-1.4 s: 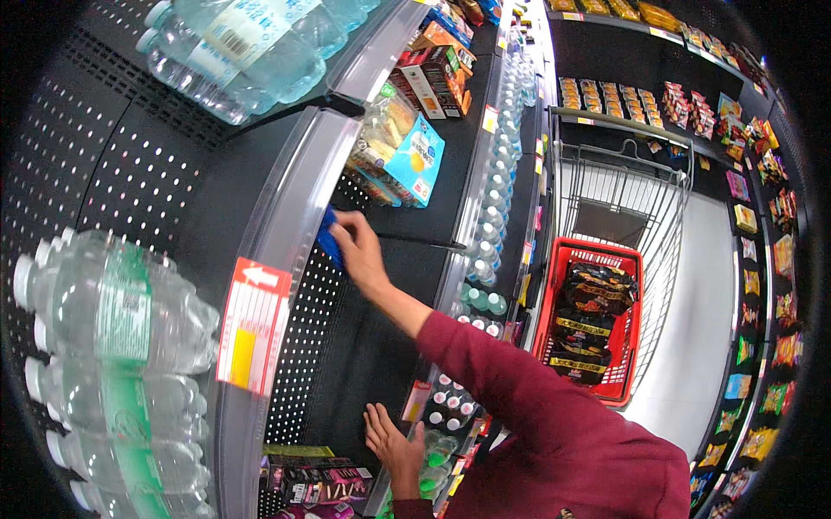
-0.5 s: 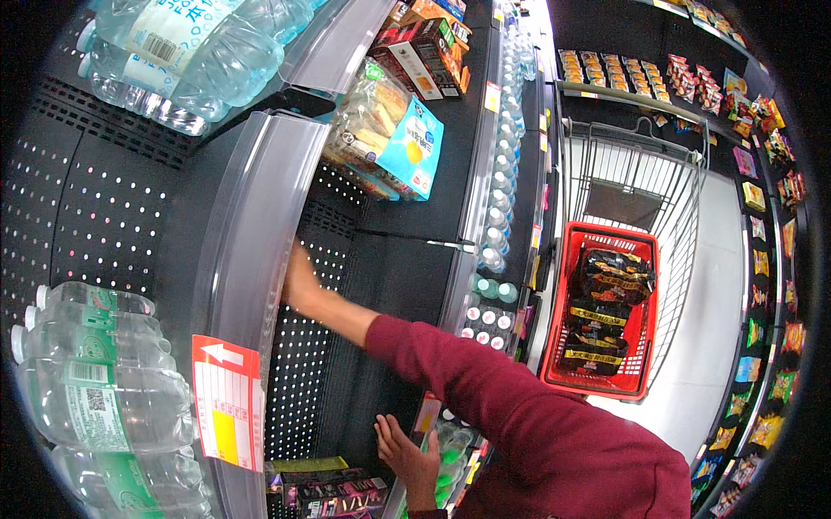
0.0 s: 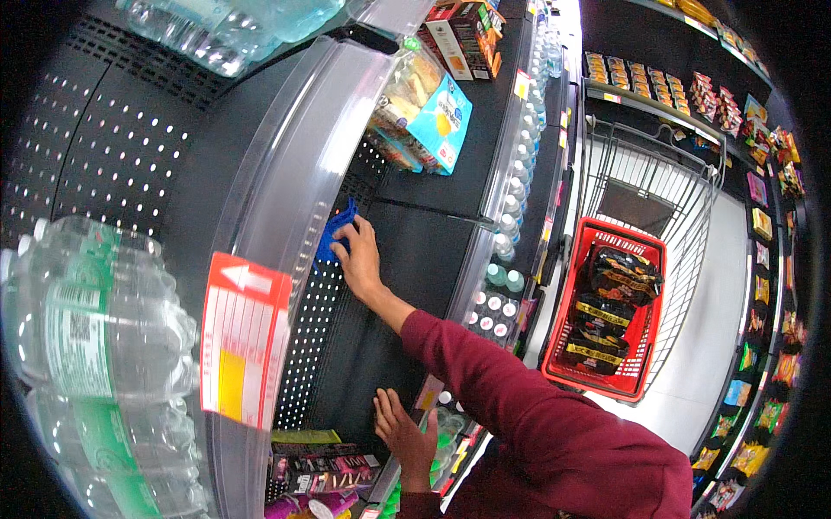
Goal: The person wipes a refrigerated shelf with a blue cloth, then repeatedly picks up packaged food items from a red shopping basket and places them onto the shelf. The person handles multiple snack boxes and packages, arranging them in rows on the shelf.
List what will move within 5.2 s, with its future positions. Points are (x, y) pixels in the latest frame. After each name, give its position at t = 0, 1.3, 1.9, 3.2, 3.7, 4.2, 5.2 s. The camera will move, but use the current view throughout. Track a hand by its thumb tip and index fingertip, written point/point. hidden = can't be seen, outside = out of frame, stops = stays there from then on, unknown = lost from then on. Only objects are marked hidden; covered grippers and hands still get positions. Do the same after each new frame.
blue cloth: (335, 234) hidden hidden (404, 234) (507, 377) (543, 391) (549, 354)
left hand: (433, 412)/(389, 392) (442, 403)/(399, 383) (438, 397)/(399, 379) (438, 403)/(394, 383) (482, 392)/(470, 361) (529, 388)/(528, 380) (544, 391)/(545, 369)
right hand: (334, 246)/(339, 233) (318, 336)/(317, 321) (307, 364)/(307, 359) (417, 230)/(414, 220) (492, 362)/(485, 348) (568, 370)/(571, 359) (600, 328)/(603, 316)

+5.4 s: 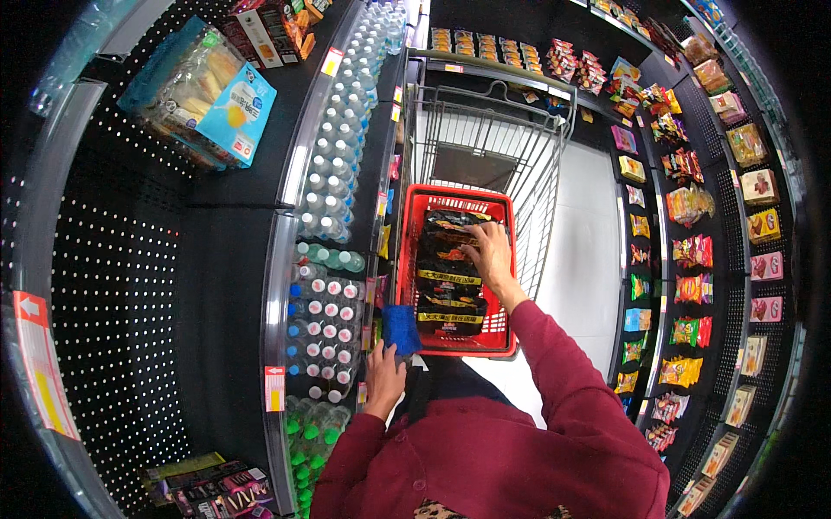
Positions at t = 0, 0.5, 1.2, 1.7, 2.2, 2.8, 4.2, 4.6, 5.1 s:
black noodle multipack: (452, 236) (450, 234) (428, 233) (208, 398) hidden hidden (164, 385) stops
left hand: (402, 365)/(392, 345) (393, 379)/(385, 367) (392, 365)/(361, 337) (303, 395)/(242, 393) (226, 395)/(203, 403) (218, 394)/(204, 400) (231, 409)/(202, 418) (257, 418)/(224, 420) (263, 414)/(228, 414)
right hand: (467, 247)/(468, 229) (473, 227)/(473, 224) (464, 189)/(463, 180) (177, 349)/(176, 340) (146, 377)/(133, 368) (156, 384)/(135, 361) (314, 265)/(306, 243) (466, 291)/(467, 281) (459, 309)/(458, 305)

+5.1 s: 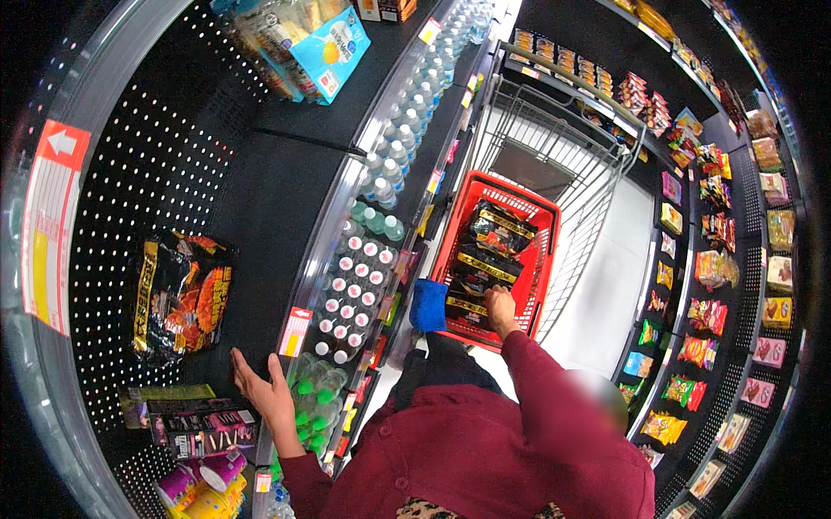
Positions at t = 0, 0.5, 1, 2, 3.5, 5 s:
black noodle multipack: (467, 309) (484, 314) (469, 308) (237, 358) (228, 337) (228, 337)
red shopping basket: (493, 259) (493, 259) (493, 259) (493, 259) (493, 259) (507, 228)
left hand: (270, 357)/(232, 349) (274, 354)/(234, 347) (281, 353)/(241, 344) (291, 362)/(250, 355) (282, 379)/(246, 382) (340, 425)/(331, 411)
right hand: (484, 302)/(485, 298) (506, 307)/(507, 300) (531, 282)/(527, 276) (188, 331)/(171, 330) (369, 284)/(371, 252) (457, 289)/(469, 285)

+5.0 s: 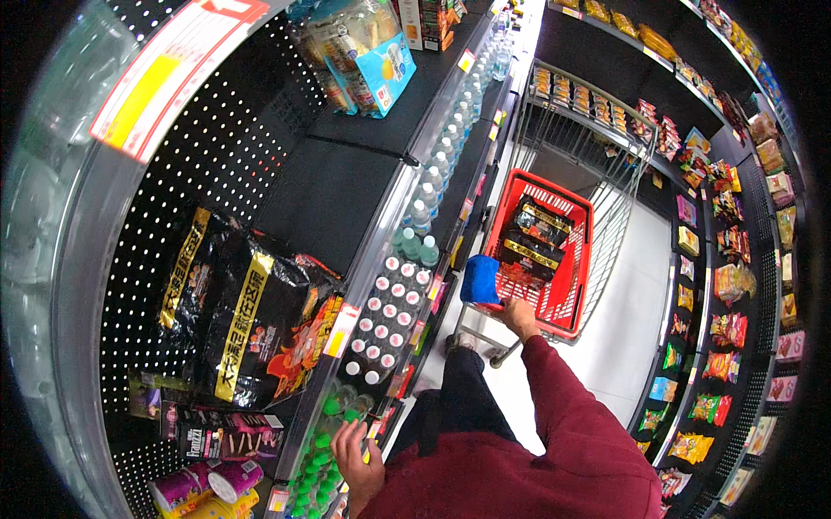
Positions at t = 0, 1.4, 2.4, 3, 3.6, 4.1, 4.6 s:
black noodle multipack: (530, 257) (530, 257) (545, 192) (568, 87) (357, 55) hidden hidden
red shopping basket: (539, 253) (549, 213) stops
metal shopping cart: (565, 201) (571, 143) stops
left hand: (373, 440)/(365, 425) (380, 249)/(350, 206) (386, 251)/(352, 207) (409, 231)/(368, 198) (399, 221)/(336, 219) (337, 221)/(288, 240) (334, 219)/(287, 242)
right hand: (492, 312)/(503, 308) (530, 228)/(533, 223) (553, 217)/(553, 215) (588, 132)/(589, 125) (356, 65)/(343, 58) (294, 112)/(283, 104) (296, 121)/(286, 112)

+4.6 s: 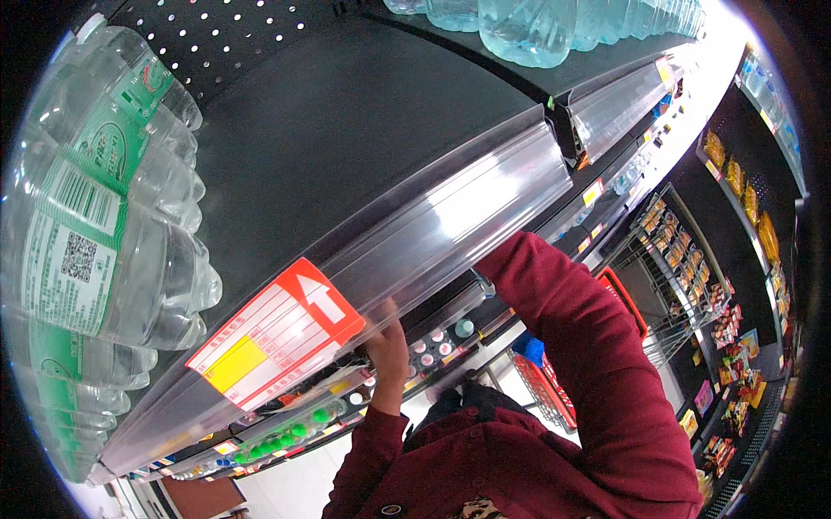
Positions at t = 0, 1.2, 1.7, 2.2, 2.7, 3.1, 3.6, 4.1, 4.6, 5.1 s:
black noodle multipack: (595, 325) (595, 325) (595, 325) (595, 325) (595, 325) (595, 325) (588, 327) (589, 330) (614, 328) (537, 310)
left hand: (391, 299)/(344, 289) (398, 309)/(357, 294) (402, 305)/(362, 287) (432, 334)/(403, 288) (410, 341)/(402, 279) (398, 343)/(391, 283) (397, 341)/(390, 290) (404, 347)/(394, 287) (423, 337)/(412, 283) (446, 377)/(422, 347)
right hand: (401, 199)/(396, 181) (439, 211)/(438, 197) (431, 229)/(427, 221) (453, 247)/(444, 234) (565, 335)/(564, 329) (589, 333)/(604, 321) (599, 327)/(599, 325) (600, 340)/(603, 334) (642, 333)/(645, 326) (582, 259)/(586, 253)

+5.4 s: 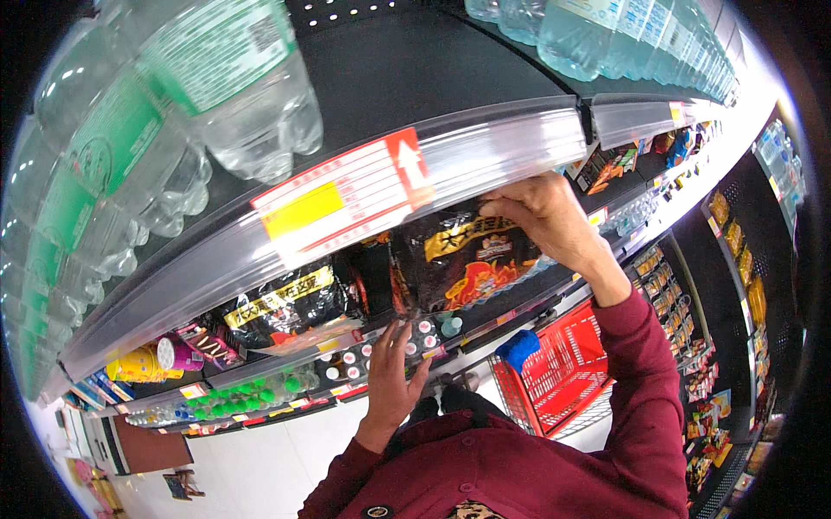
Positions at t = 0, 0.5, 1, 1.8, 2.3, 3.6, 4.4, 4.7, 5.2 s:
black noodle multipack: (465, 257) (416, 268) (413, 266) (417, 241) stops
red shopping basket: (556, 367) (556, 367) (556, 367) (556, 367) (556, 367) (596, 346) (602, 333) (605, 331) (655, 276)
metal shopping cart: (621, 324) (621, 324) (621, 324) (621, 324) (617, 337) (634, 326) (645, 308) (645, 305) (683, 258)
left hand: (427, 361)/(406, 325) (420, 340)/(400, 308) (403, 336)/(390, 313) (390, 335)/(385, 315) (405, 386)/(407, 378) (437, 389)/(439, 383) (529, 344)/(531, 338) (530, 307)/(531, 293) (509, 236)/(490, 223)
right hand: (488, 212)/(486, 201) (425, 214)/(415, 200) (464, 242)/(498, 191) (446, 293)/(482, 249) (491, 384)/(515, 377) (533, 364)/(540, 363) (533, 354)/(540, 354) (535, 354)/(544, 356) (591, 215)/(595, 198)

